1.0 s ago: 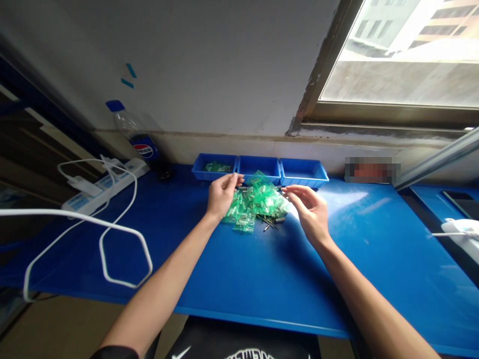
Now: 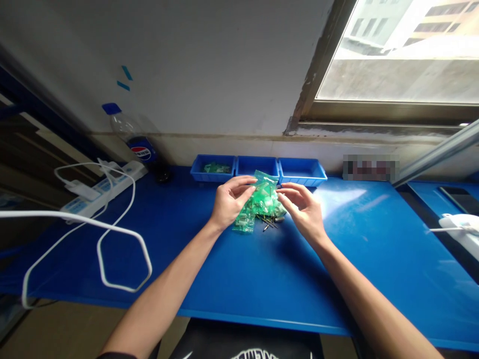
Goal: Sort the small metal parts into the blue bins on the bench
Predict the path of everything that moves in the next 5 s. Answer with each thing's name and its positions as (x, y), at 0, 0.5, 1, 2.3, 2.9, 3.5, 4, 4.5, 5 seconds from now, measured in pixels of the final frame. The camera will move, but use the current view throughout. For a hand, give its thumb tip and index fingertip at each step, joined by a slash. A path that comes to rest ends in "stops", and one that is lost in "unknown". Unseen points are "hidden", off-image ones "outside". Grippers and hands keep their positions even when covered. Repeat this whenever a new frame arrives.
small green plastic parts bag: (265, 185) (263, 189) (219, 168) hidden hidden hidden hidden hidden hidden
small green plastic parts bag: hidden hidden (262, 195) (263, 196) (271, 191) (236, 168) (218, 169) hidden hidden
small green plastic parts bag: hidden hidden hidden hidden hidden (263, 198) (263, 198) (267, 194) (235, 164)
left hand: (257, 188)/(256, 182) (256, 186)/(253, 192) (225, 169)/(230, 173) (252, 194)/(257, 191) (263, 196)/(260, 194) (235, 173)/(234, 179) (241, 178)/(246, 181) (267, 199)/(265, 205) (234, 172)/(234, 178)
right hand: (280, 196)/(282, 188) (280, 197)/(280, 188) (275, 200)/(271, 195) (276, 199)/(271, 196) (283, 198)/(285, 194) (279, 198)/(278, 191) (274, 201)/(278, 192) (279, 199)/(281, 191) (290, 190)/(290, 185)

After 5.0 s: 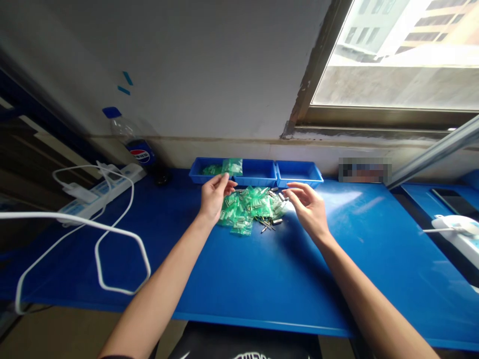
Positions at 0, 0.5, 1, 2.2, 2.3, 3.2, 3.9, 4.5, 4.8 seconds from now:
small green plastic parts bag: (233, 167) (214, 171) hidden hidden hidden hidden hidden hidden hidden
left hand: (231, 175)/(232, 180) (224, 174)/(228, 172) (231, 176)/(235, 180) (238, 181)/(243, 185) (241, 182)/(245, 187) (241, 187)/(237, 172) (257, 204)/(257, 186) (261, 194)/(259, 188) (264, 202)/(257, 211)

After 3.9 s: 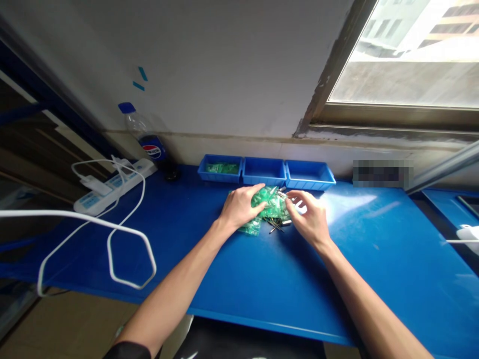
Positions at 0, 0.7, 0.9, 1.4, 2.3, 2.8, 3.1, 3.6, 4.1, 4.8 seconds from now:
small green plastic parts bag: (266, 198) (273, 197) (272, 195) (218, 167) hidden hidden hidden hidden hidden hidden
small green plastic parts bag: hidden hidden hidden (268, 198) (273, 194) (261, 183) (222, 168) hidden hidden hidden
small green plastic parts bag: hidden hidden hidden hidden hidden (271, 206) (271, 206) (273, 205) (271, 199) (219, 167)
left hand: (266, 204)/(267, 185) (271, 194)/(269, 188) (274, 202)/(266, 211) (234, 168)/(240, 175) (266, 189)/(268, 185) (258, 183)/(255, 192) (236, 171)/(240, 176) (271, 210)/(274, 198) (265, 189)/(267, 191) (231, 170)/(235, 172)
right hand: (288, 200)/(286, 198) (278, 204)/(279, 197) (280, 203)/(285, 198) (285, 198)/(285, 196) (281, 201)/(284, 187) (287, 196)/(285, 193) (290, 195)/(287, 195) (293, 193)/(291, 195) (280, 203)/(279, 195) unknown

